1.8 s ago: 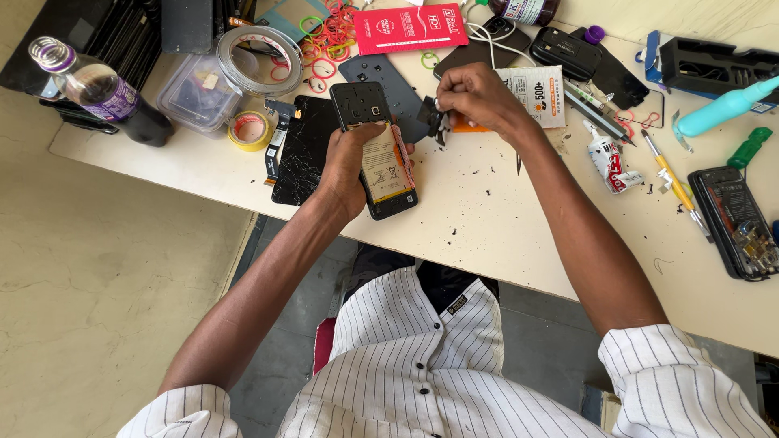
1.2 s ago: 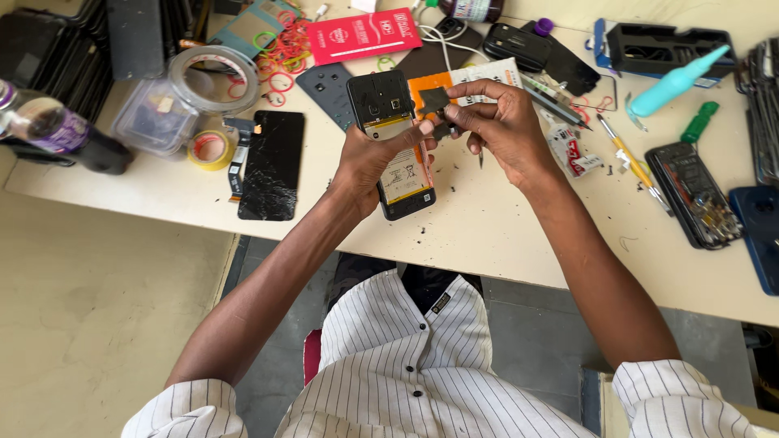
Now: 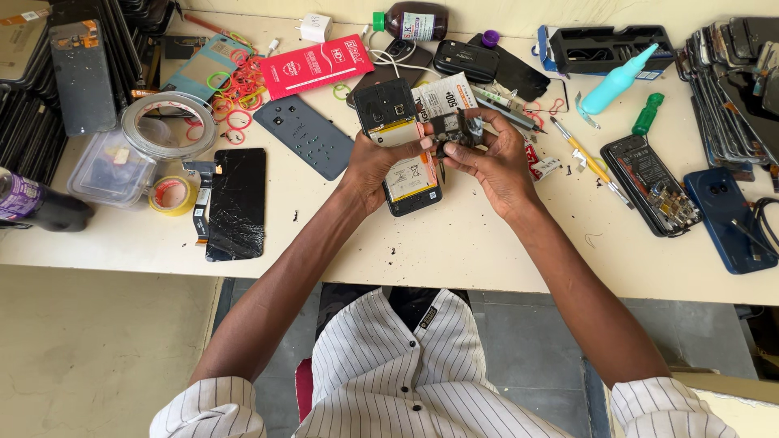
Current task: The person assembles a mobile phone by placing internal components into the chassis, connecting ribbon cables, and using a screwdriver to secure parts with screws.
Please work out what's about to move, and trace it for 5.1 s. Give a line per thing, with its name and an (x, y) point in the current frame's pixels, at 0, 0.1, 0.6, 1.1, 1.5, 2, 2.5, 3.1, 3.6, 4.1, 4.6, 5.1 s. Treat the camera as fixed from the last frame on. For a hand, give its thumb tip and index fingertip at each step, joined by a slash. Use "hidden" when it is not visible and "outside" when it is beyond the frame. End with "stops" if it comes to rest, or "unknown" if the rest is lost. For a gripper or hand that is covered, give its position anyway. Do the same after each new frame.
opened black smartphone with exposed battery: (398, 147) (399, 148) (401, 151) (399, 152) (406, 150) (425, 155) (427, 158) (427, 162) stops
small black motherboard cover with foil flap: (455, 129) (457, 132) (453, 137) (445, 143) (463, 138) (440, 122) (429, 128) (424, 128) stops
left hand: (430, 146)/(423, 123) (431, 149)/(424, 125) (436, 152)/(425, 130) (434, 158)/(426, 138) (432, 143)/(432, 127) (411, 130)/(439, 132) (399, 118)/(426, 123) (403, 119)/(433, 125) (405, 121)/(437, 131) (401, 120)/(432, 128) (400, 122)/(434, 130) (403, 121)/(442, 132)
right hand: (451, 149)/(464, 114) (450, 150)/(463, 117) (448, 156)/(462, 131) (457, 141)/(456, 133) (472, 136)/(471, 129) (459, 130)/(467, 113) (447, 133)/(445, 124) (444, 146)/(435, 132) (442, 147)/(430, 131) (440, 149)/(430, 131) (444, 147)/(434, 130) (441, 140)/(452, 102)

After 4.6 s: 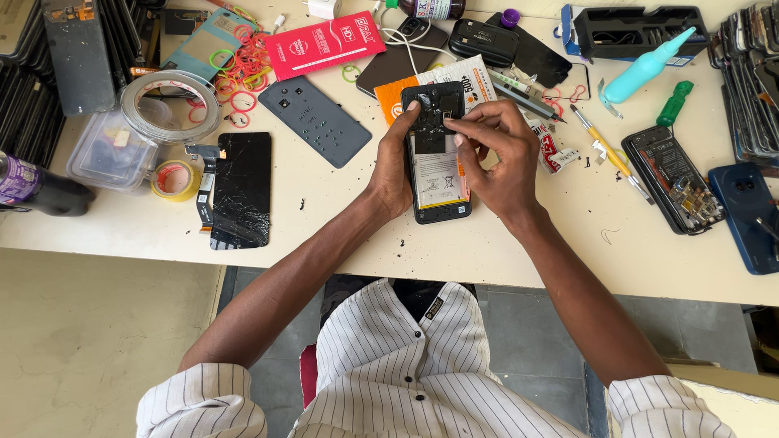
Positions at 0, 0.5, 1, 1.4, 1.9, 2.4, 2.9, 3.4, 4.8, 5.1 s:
opened black smartphone with exposed battery: (437, 153) (438, 155) (439, 155) (439, 156) (445, 159) (453, 167) (453, 171) (453, 175) (439, 171) (393, 167)
small black motherboard cover with foil flap: (435, 119) (436, 120) (437, 119) (439, 121) (447, 124) (459, 131) (459, 134) (462, 139) (445, 134) (393, 127)
left hand: (411, 108)/(447, 117) (415, 107)/(456, 119) (418, 108)/(453, 122) (443, 123)/(446, 125) (449, 127)/(449, 129) (461, 138)/(461, 138) (462, 141)/(465, 143) (445, 118)/(470, 132) (426, 112)/(464, 135) (368, 108)/(417, 130)
right hand: (458, 136)/(448, 118) (454, 128)/(468, 87) (456, 128)/(471, 89) (456, 129)/(472, 90) (467, 122)/(468, 106) (471, 117)/(467, 114) (475, 114)/(465, 115) (465, 117)/(460, 115) (459, 161)/(459, 134) (413, 133)/(408, 140)

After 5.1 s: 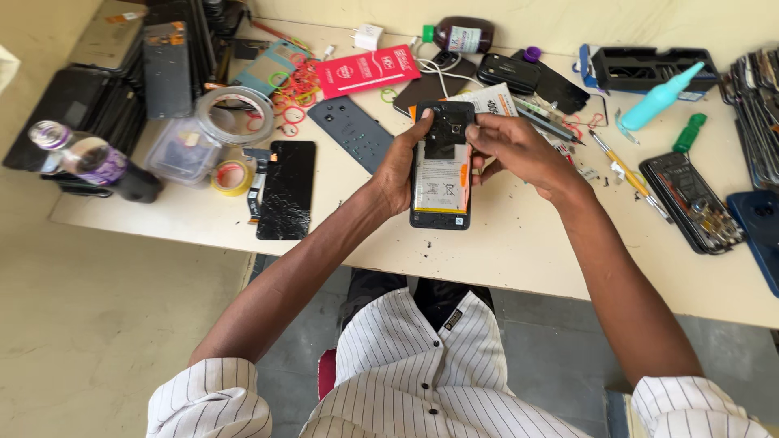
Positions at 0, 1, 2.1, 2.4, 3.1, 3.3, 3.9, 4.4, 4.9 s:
opened black smartphone with exposed battery: (442, 164) (352, 174) (474, 213) (476, 213) (473, 208) (467, 203) (463, 196) (472, 155) (468, 152)
small black motherboard cover with foil flap: (446, 128) (371, 139) (508, 190) (511, 191) (505, 184) (499, 179) (490, 167) (486, 118) (479, 115)
bunch of colorful rubber bands: (301, 88) (301, 66) (462, 109) (465, 106) (455, 109) (452, 111) (467, 97) stops
pink rubber band: hidden hidden hidden hidden hidden (460, 108) (489, 86) (517, 129) (510, 138)
left hand: (425, 110)/(467, 132) (360, 119)/(386, 154) (510, 170)/(516, 209) (510, 171)/(517, 208) (507, 165)/(511, 205) (498, 160)/(505, 197) (491, 143)/(507, 184) (500, 130)/(501, 138) (491, 126)/(501, 130)
right hand: (465, 133)/(458, 141) (307, 51)/(302, 42) (478, 97)/(477, 87) (485, 95)/(487, 92) (462, 102)/(457, 98) (465, 105)/(459, 99) (494, 92)/(494, 85) (515, 125)/(513, 121) (511, 144)/(507, 125)

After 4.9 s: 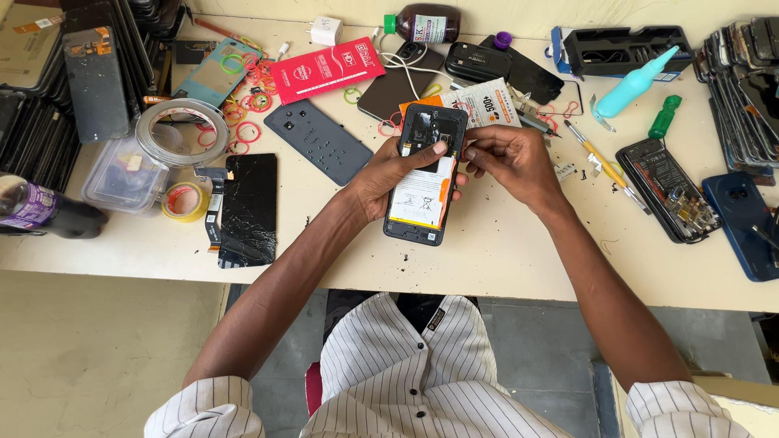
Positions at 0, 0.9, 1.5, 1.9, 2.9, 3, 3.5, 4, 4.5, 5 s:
opened black smartphone with exposed battery: (426, 174) (424, 154) (423, 186) (424, 216) (382, 181) (380, 178) (412, 226) (395, 210) (385, 193) (407, 254)
small black motherboard cover with foil flap: (432, 135) (410, 115) (381, 181) (385, 239) (361, 219) (357, 220) (372, 244) (364, 234) (359, 233) (366, 271)
pink rubber band: (467, 150) (517, 132) (491, 163) (461, 169) (468, 148) (462, 152) (463, 176) (454, 164) (464, 168) (464, 216)
left hand: (445, 147)/(456, 146) (429, 119)/(449, 114) (378, 96)/(466, 163) (465, 195)/(481, 198) (399, 139)/(431, 142) (399, 134)/(430, 140) (455, 213)/(466, 224) (439, 186)/(454, 188) (406, 150)/(440, 158) (452, 247)/(459, 252)
right hand: (469, 156)/(463, 137) (502, 109)/(489, 118) (484, 178)/(477, 164) (468, 185)/(458, 167) (545, 172)/(524, 187) (527, 186)/(510, 192) (464, 155)/(461, 171) (475, 174)/(469, 181) (547, 209)/(520, 221) (456, 178)/(462, 195)

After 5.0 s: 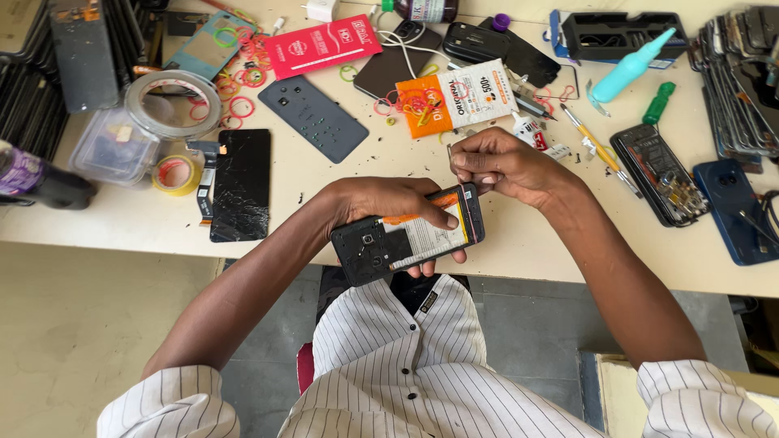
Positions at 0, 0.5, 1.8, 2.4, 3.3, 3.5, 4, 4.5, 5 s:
opened black smartphone with exposed battery: (409, 234) (406, 180) (409, 188) (406, 152) (413, 175) (376, 170) (366, 156) (439, 162) (449, 196)
small black motherboard cover with foil flap: (368, 249) (382, 219) (388, 224) (412, 191) (422, 211) (392, 207) (382, 196) (437, 208) (420, 231)
pink rubber band: (467, 198) (444, 129) (444, 141) (398, 92) (398, 117) (354, 114) (345, 96) (444, 94) (497, 150)
pink rubber band: hidden hidden hidden hidden hidden (382, 103) (390, 96) (481, 138) (532, 132)
left hand: (456, 227)/(462, 234) (435, 145)/(452, 144) (414, 113)/(463, 147) (362, 84)/(411, 74) (411, 135)/(434, 132) (374, 136)/(393, 130) (364, 122)/(380, 112) (448, 122)/(479, 126) (487, 187)/(474, 179)
right hand: (462, 159)/(467, 177) (473, 157)/(469, 158) (471, 161)/(472, 149) (452, 180)/(455, 124) (458, 114)/(453, 101) (400, 114)/(388, 105) (401, 97)/(400, 91) (482, 142)/(473, 140) (543, 132)/(497, 121)

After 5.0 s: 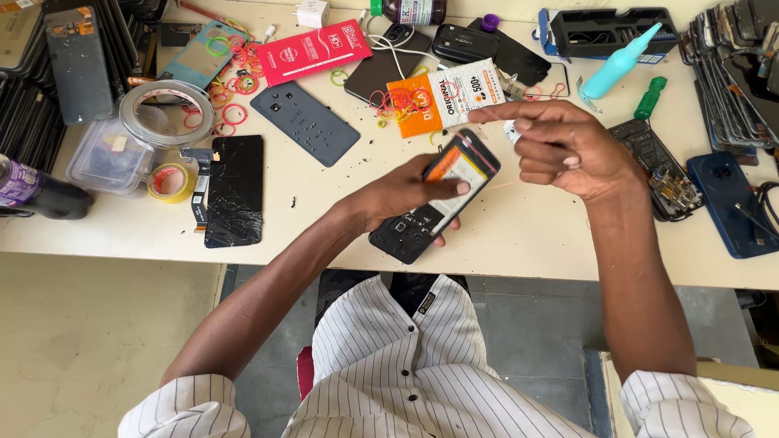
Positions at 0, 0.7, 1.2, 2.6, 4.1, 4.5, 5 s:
opened black smartphone with exposed battery: (435, 197) (435, 232) (394, 158) (423, 155) (392, 133) (445, 218) (430, 166)
small black motherboard cover with foil flap: (407, 232) (387, 252) (368, 204) (400, 202) (429, 169) hidden hidden
pink rubber band: (480, 151) (504, 209) (434, 97) (457, 98) (345, 84) (406, 281) (408, 226)
pink rubber band: (511, 131) (464, 174) (471, 196) (427, 131) (373, 120) (428, 243) (420, 201)
left hand: (470, 187)/(459, 180) (475, 233)/(473, 246) (421, 146)/(427, 138) (449, 142)/(448, 119) (310, 119)/(373, 96) (444, 175)/(472, 181) (427, 149)/(422, 130)
right hand: (522, 132)/(478, 122) (469, 167)/(467, 171) (474, 214)/(479, 201) (466, 132)/(461, 120) (464, 155)/(438, 150) (506, 155)/(475, 156) (459, 138)/(456, 123)

